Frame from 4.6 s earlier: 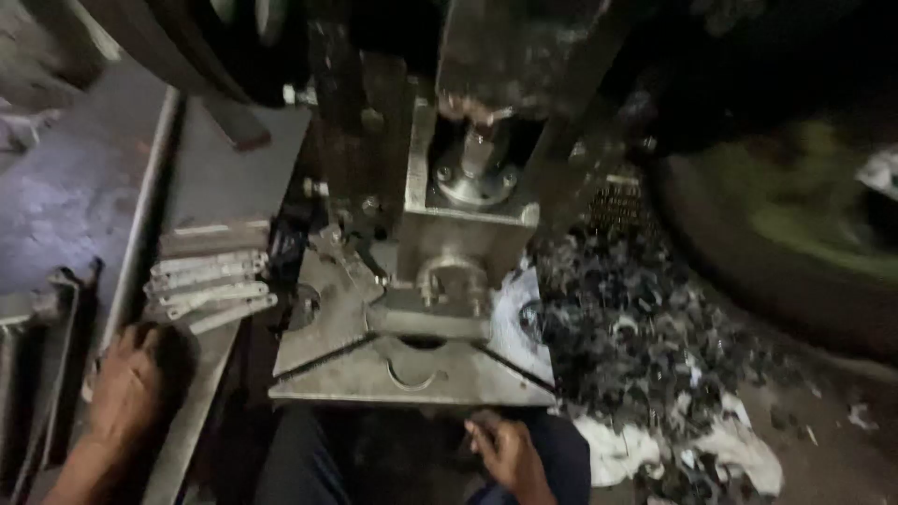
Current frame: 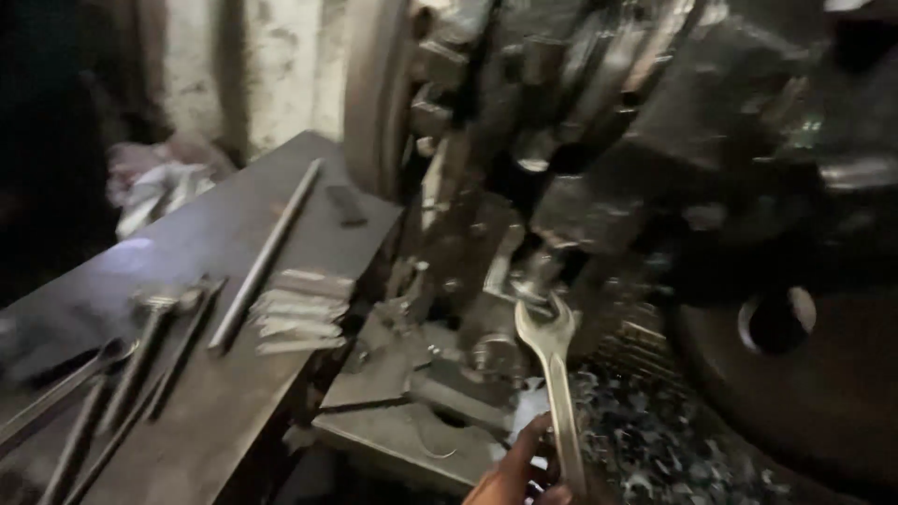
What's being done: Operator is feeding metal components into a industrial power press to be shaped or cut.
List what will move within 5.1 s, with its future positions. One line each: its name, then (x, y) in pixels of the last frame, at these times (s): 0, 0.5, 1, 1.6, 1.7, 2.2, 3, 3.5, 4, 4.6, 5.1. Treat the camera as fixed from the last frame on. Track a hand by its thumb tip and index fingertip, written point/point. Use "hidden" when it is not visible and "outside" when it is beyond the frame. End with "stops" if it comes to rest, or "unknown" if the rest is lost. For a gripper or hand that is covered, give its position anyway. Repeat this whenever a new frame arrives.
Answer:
large open-end wrench: hidden (269, 494) (150, 461) hidden hidden hidden (182, 459) stops
curved metal clamp: hidden hidden hidden hidden (472, 411) (439, 457) (441, 451) (436, 485) stops
metal strip with end holes: (300, 344) (300, 344) (300, 344) (291, 361) (294, 361) (308, 403) (323, 496) (427, 457) (474, 401) (469, 405) (468, 398)
left hand: (567, 476)/(553, 417) (277, 498)/(277, 497) (182, 446)/(197, 401) (236, 372)/(244, 357) (235, 377)/(233, 378) (259, 394)/(261, 386) (286, 473)/(293, 461) (401, 427)/(404, 426) (431, 393)/(443, 377) (431, 398)/(441, 374) (250, 350)/(245, 336)

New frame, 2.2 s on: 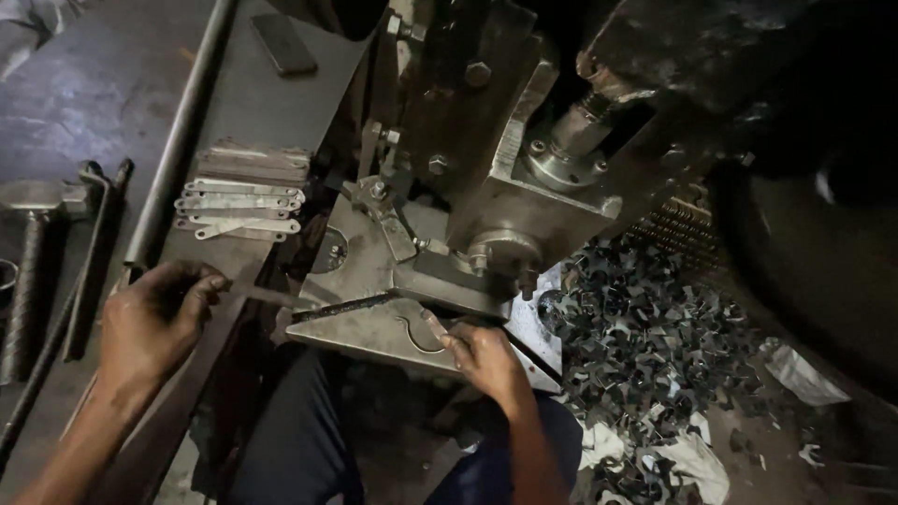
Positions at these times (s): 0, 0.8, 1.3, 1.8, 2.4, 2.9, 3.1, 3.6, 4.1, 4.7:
curved metal clamp: (435, 325) (435, 317) (431, 352) stops
metal strip with end holes: (269, 296) (313, 383) (422, 327) (467, 264) (460, 266) (458, 258) (458, 261) (460, 269) (462, 279) (444, 328)
metal strip with end holes: hidden hidden hidden hidden hidden hidden hidden (241, 231) (263, 274) (465, 258)
left hand: (209, 285)/(210, 274) (268, 361)/(273, 347) (390, 301)/(393, 298) (420, 262)/(433, 243) (420, 266)/(430, 239) (191, 227)/(180, 210) (161, 221)/(160, 212) (179, 208)/(172, 204) (237, 237)/(240, 224) (427, 244)/(435, 235)
right hand: (446, 337)/(452, 335) (430, 324)/(451, 336) (462, 344)/(441, 340) (523, 286)/(516, 265) (509, 281)/(519, 270) (554, 352)/(547, 350) (516, 378)/(512, 376) (493, 377)/(489, 375) (460, 297)/(461, 278) (515, 286)/(513, 280)

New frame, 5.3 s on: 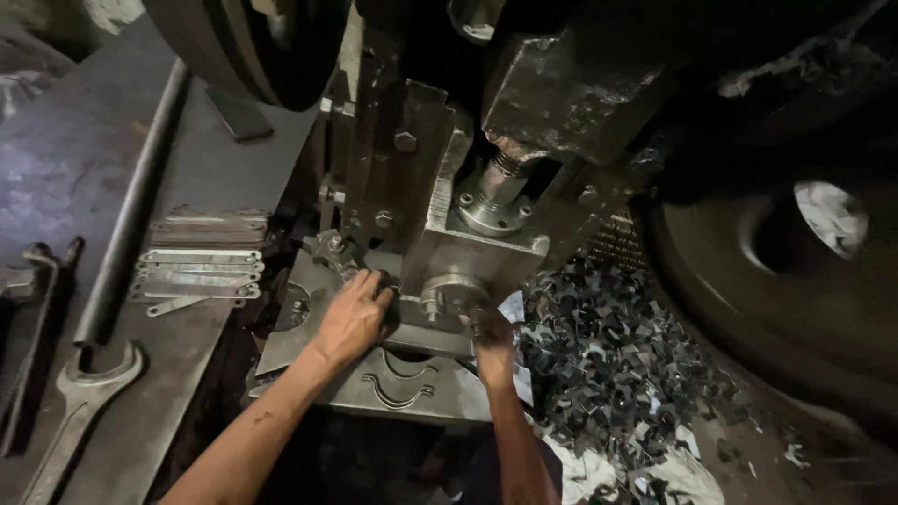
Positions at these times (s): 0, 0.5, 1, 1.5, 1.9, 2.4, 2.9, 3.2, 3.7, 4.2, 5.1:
metal strip with end holes: (425, 303) (426, 309) (428, 314) (429, 321) (418, 345) (401, 382) stops
metal strip with end holes: (177, 304) (194, 300) (208, 297) (310, 371) (400, 346) (420, 315) (403, 378) stops
metal strip with end holes: hidden hidden hidden hidden hidden hidden hidden hidden (210, 302) (202, 298) (418, 312)
left hand: (389, 327)/(387, 294) (166, 322)/(174, 294) (142, 314)/(139, 297) (274, 351)/(280, 327) (364, 324)/(368, 314) (382, 321)/(385, 298) (331, 344)/(349, 307) (139, 335)/(144, 300) (150, 320)/(151, 308) (156, 290)/(146, 288) (379, 307)/(380, 294)
right hand: (471, 324)/(472, 316) (537, 393)/(524, 400) (475, 433)/(475, 428) (428, 331)/(433, 330) (439, 360)/(422, 368) (483, 327)/(487, 316) (497, 336)/(504, 313) (476, 438)/(479, 430) (438, 464)/(439, 456) (434, 383)/(434, 364) (485, 336)/(483, 319)

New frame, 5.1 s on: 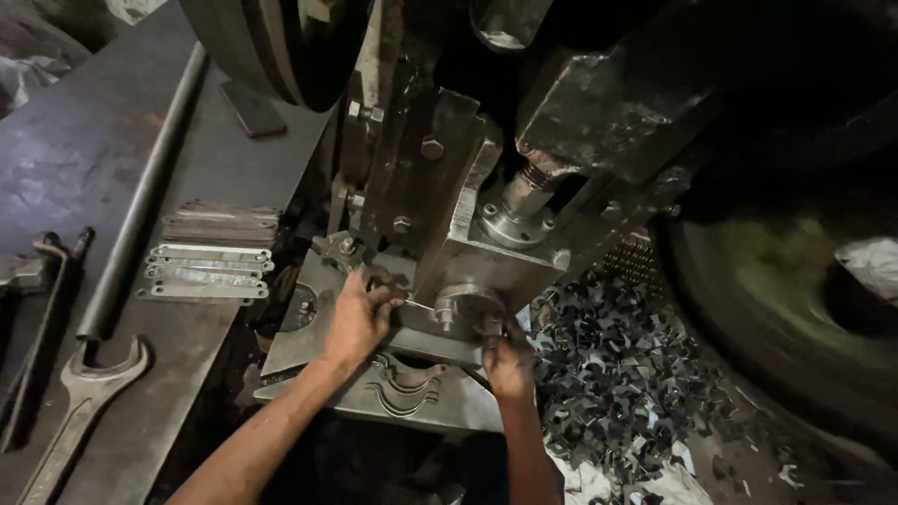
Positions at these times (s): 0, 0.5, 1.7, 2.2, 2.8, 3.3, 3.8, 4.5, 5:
metal strip with end holes: (428, 309) (438, 313) (434, 313) (437, 314) (442, 316) (417, 367) stops
metal strip with end holes: hidden hidden hidden (223, 288) (280, 347) (390, 395) (438, 307) (431, 309) (428, 304)
left hand: (392, 304)/(393, 291) (399, 326)/(404, 299) (165, 314)/(175, 288) (162, 304)/(165, 287) (254, 330)/(264, 305) (369, 359)/(373, 354) (398, 300)/(402, 280) (400, 331)/(407, 290) (179, 303)/(186, 275)
right hand: (497, 337)/(496, 319) (497, 329)/(503, 320) (502, 446)/(504, 437) (457, 458)/(457, 452) (440, 349)/(451, 324) (435, 363)/(427, 352) (496, 328)/(490, 317) (491, 337)/(500, 320) (516, 417)/(509, 411)

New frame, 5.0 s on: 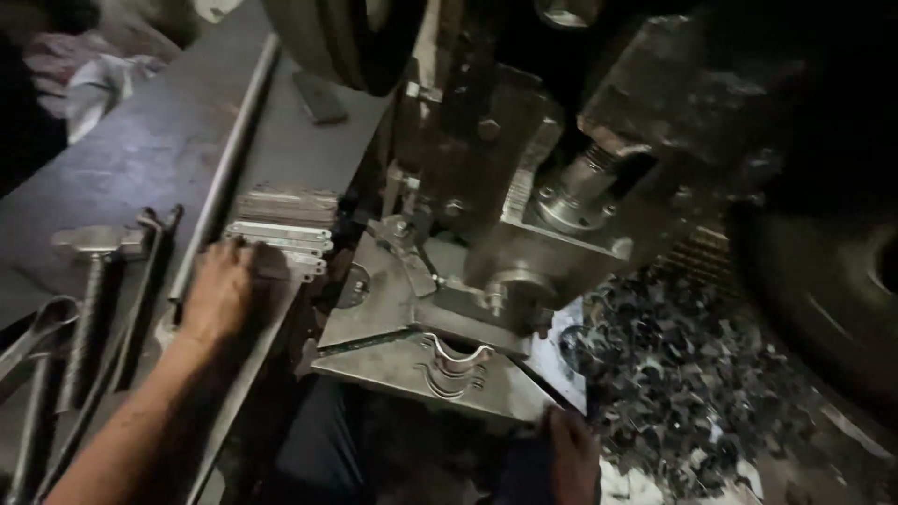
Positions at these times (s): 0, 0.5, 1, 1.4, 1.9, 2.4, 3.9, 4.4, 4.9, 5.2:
metal strip with end holes: (474, 292) (482, 305) (489, 318) (473, 334) (454, 352) stops
metal strip with end holes: hidden (273, 262) (266, 272) (449, 324) (481, 297) (469, 291) (513, 341) (456, 345) stops
rusty metal strip with end holes: hidden hidden hidden hidden (272, 258) (272, 258) (362, 361) (472, 311) (476, 285) (475, 284)
left hand: (243, 271)/(250, 246) (221, 266)/(226, 249) (229, 264)/(240, 242) (416, 299)/(421, 289) (441, 305)/(446, 282) (419, 307)/(437, 271) (349, 315)/(361, 302) (442, 289)/(447, 282) (445, 285)/(453, 269) (446, 302)/(455, 269)
right hand: (556, 416)/(550, 410) (509, 436)/(508, 426) (476, 337)/(495, 314) (484, 342)/(478, 326) (525, 314)/(533, 296) (540, 320)/(549, 308) (492, 349)/(508, 327) (509, 341)/(498, 334) (551, 319)/(564, 311) (552, 314)/(562, 304)

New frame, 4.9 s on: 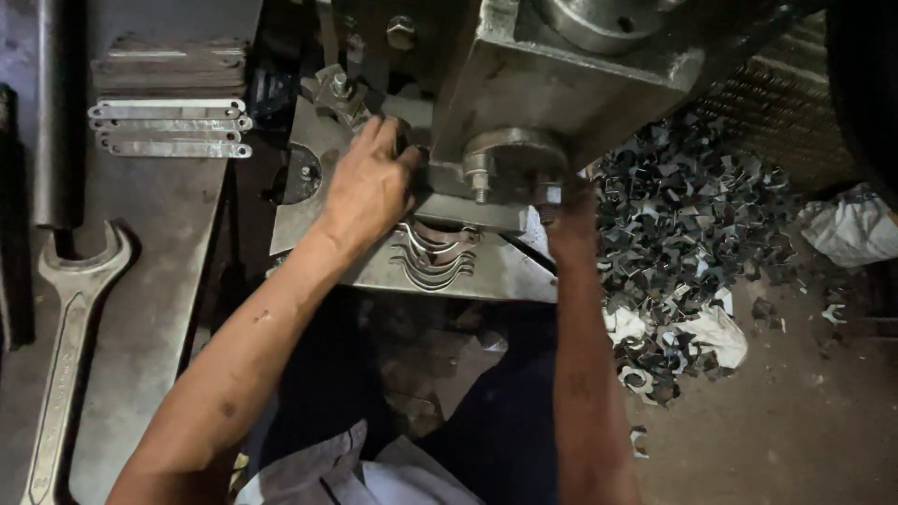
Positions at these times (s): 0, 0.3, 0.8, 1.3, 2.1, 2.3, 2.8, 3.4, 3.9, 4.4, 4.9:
rusty metal strip with end holes: (446, 168) (446, 167) (447, 181) (450, 188) (457, 200) (432, 296) (418, 335) (353, 272) (349, 256) (350, 256) (369, 255)
left hand: (405, 175)/(411, 152) (410, 197)/(414, 152) (189, 188)/(202, 155) (108, 181)/(107, 169) (104, 180)/(116, 157) (104, 181)/(120, 165) (104, 182)/(116, 164) (121, 178)/(132, 166) (130, 178)/(138, 170) (115, 181)/(123, 165) (115, 175)/(121, 168)
right hand: (540, 195)/(555, 184) (542, 190)/(552, 175) (559, 279)/(552, 278) (517, 341)/(518, 330) (445, 241)/(451, 225) (423, 305)/(421, 296) (405, 348)/(441, 351) (326, 273)/(344, 280) (348, 244)/(360, 255) (335, 266)/(358, 252) (350, 260)/(369, 244)

